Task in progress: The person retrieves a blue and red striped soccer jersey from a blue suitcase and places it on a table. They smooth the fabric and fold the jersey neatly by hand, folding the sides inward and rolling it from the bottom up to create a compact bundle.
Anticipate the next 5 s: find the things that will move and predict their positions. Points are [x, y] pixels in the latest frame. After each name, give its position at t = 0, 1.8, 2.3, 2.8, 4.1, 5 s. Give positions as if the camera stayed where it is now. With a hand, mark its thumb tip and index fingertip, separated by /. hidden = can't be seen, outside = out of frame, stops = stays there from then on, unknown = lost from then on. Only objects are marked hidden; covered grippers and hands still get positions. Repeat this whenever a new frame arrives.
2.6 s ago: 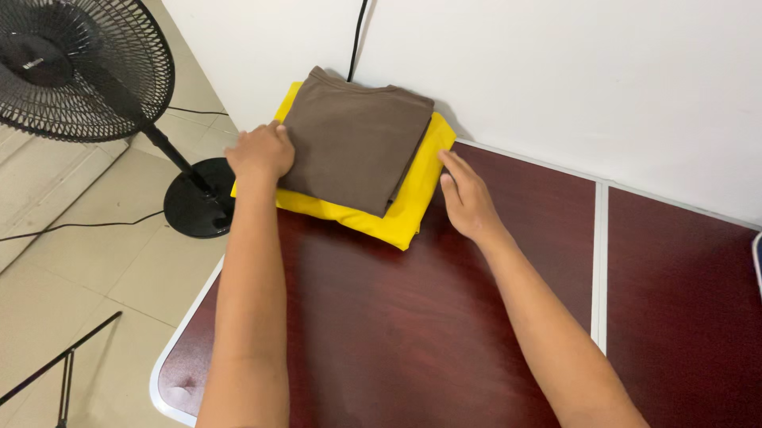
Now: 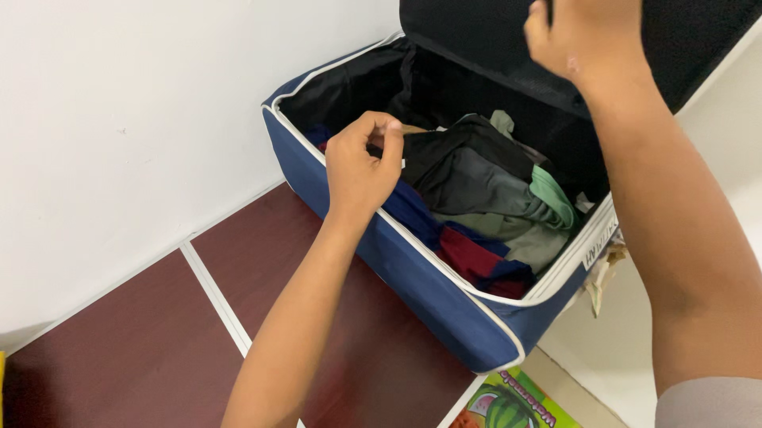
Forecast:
blue and red striped soccer jersey: [458, 247] [26, 242] [52, 370] [171, 382] [128, 396] [272, 408]

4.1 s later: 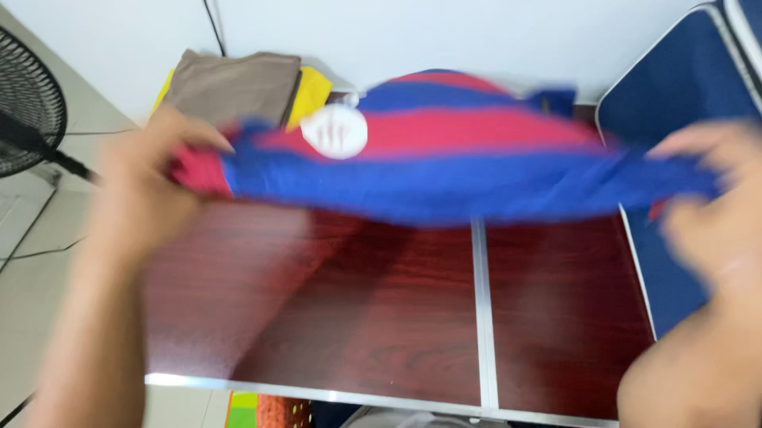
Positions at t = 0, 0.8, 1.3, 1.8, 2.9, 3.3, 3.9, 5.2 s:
blue and red striped soccer jersey: [441, 155] [440, 261] [441, 263] [446, 255] [432, 258] [437, 256] [436, 253] [436, 248]
left hand: [204, 182]/[219, 150] [292, 305]/[300, 259] [348, 113]/[345, 104] [354, 61]/[354, 55] [374, 174]/[361, 144] [445, 197]/[434, 159] [444, 196]/[432, 158] [346, 182]/[344, 155]
right hand: [632, 242]/[615, 192] [542, 284]/[549, 238] [491, 179]/[498, 155] [504, 178]/[507, 161] [523, 170]/[551, 142] [470, 200]/[482, 164] [502, 179]/[518, 148] [512, 183]/[520, 151]

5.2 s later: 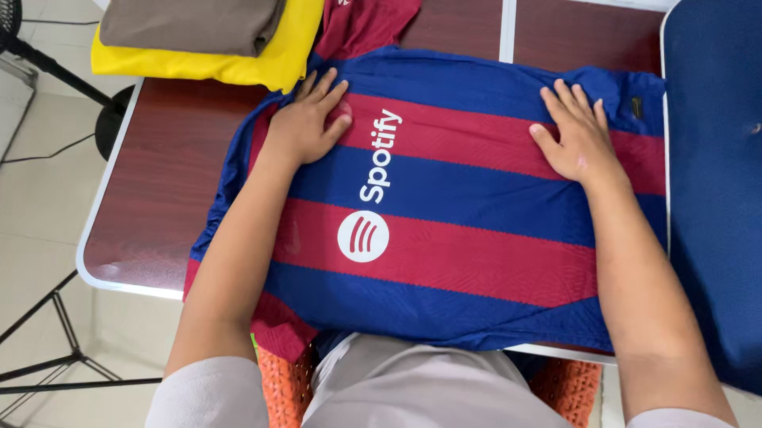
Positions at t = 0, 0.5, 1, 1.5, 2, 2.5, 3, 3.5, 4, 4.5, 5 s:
left hand: [344, 122]/[343, 87] [467, 146]/[471, 112] [454, 148]/[455, 104] [450, 147]/[451, 103] [452, 147]/[451, 103] [452, 146]/[452, 103] [451, 144]/[449, 100] [457, 111]/[449, 77] [397, 88]/[384, 48] [406, 90]/[385, 53] [456, 121]/[453, 79]
right hand: [535, 132]/[551, 92] [468, 146]/[473, 103] [551, 137]/[566, 102] [479, 171]/[473, 131] [592, 128]/[580, 109] [541, 136]/[559, 98] [558, 126]/[604, 102] [515, 117]/[539, 74] [593, 100]/[633, 66] [565, 85]/[607, 52] [509, 136]/[527, 97]

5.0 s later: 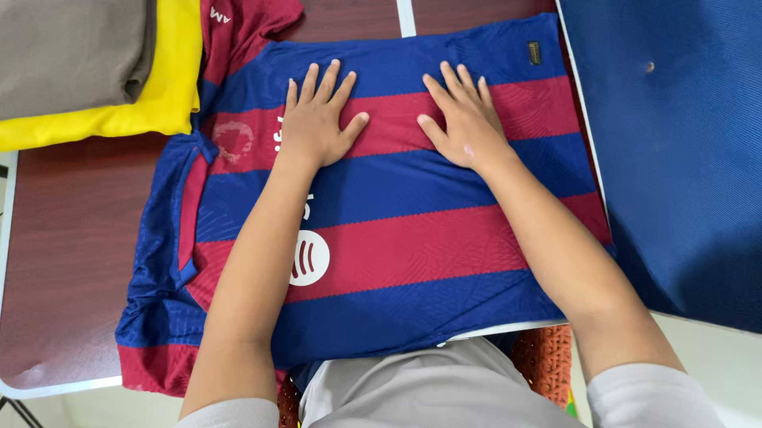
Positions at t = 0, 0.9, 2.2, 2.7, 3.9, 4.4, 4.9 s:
blue and red striped soccer jersey: [375, 193] [369, 199] [368, 202] [370, 214] [375, 213] [370, 213] [347, 213]
left hand: [366, 117]/[351, 73] [353, 121]/[335, 78] [286, 132]/[263, 88] [295, 260]/[286, 208] [250, 34]/outside outside [27, 109]/[41, 117]
right hand: [422, 120]/[429, 76] [416, 108]/[423, 63] [470, 92]/[484, 49] [405, 222]/[394, 170] [429, 89]/[433, 42] [516, 65]/[524, 51] [561, 113]/[563, 99]

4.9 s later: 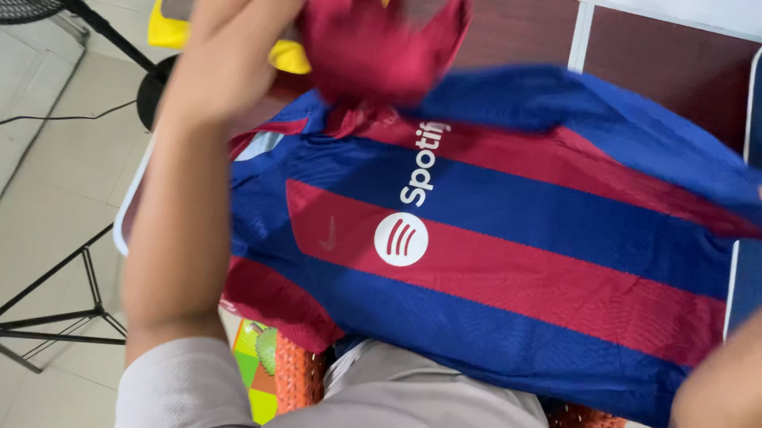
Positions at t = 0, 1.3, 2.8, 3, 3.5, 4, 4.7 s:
blue and red striped soccer jersey: [464, 220] [434, 231] [425, 231] [424, 232] [412, 223] [397, 211] [403, 210]
left hand: [283, 40]/[287, 49] [266, 81]/[240, 71] [226, 141]/[214, 153] [231, 96]/[213, 113] [221, 63]/[220, 65] [198, 78]/[182, 83] [204, 79]/[177, 66]
right hand: [710, 206]/[719, 193] [567, 194]/[593, 147] [686, 197]/[730, 179] [673, 184]/[722, 171] [699, 179]/[749, 157] [663, 162]/[725, 141] [664, 163]/[749, 130]

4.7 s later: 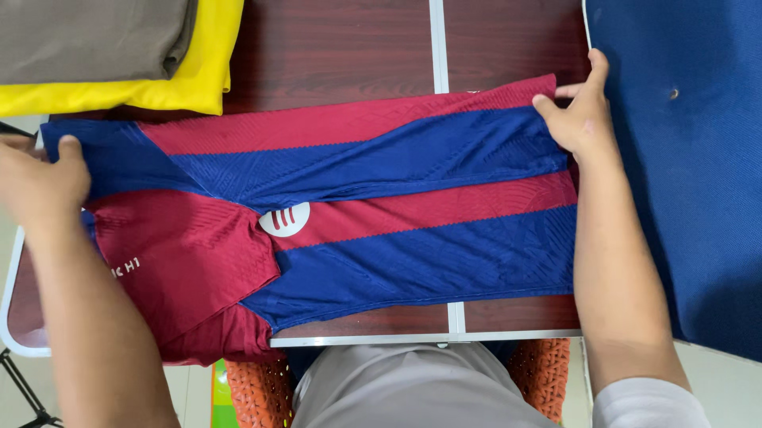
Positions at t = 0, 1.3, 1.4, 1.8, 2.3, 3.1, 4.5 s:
left hand: [67, 138]/[30, 132] [477, 70]/[476, 65] [513, 76]/[519, 67] [527, 86]/[526, 78] [523, 77]/[534, 40] [73, 224]/[60, 239] [99, 229]/[57, 219]
right hand: [542, 100]/[598, 52] [546, 137]/[604, 85] [540, 148]/[591, 91] [544, 155]/[564, 108] [545, 174]/[569, 113] [304, 264]/[295, 242] [437, 204]/[435, 193]

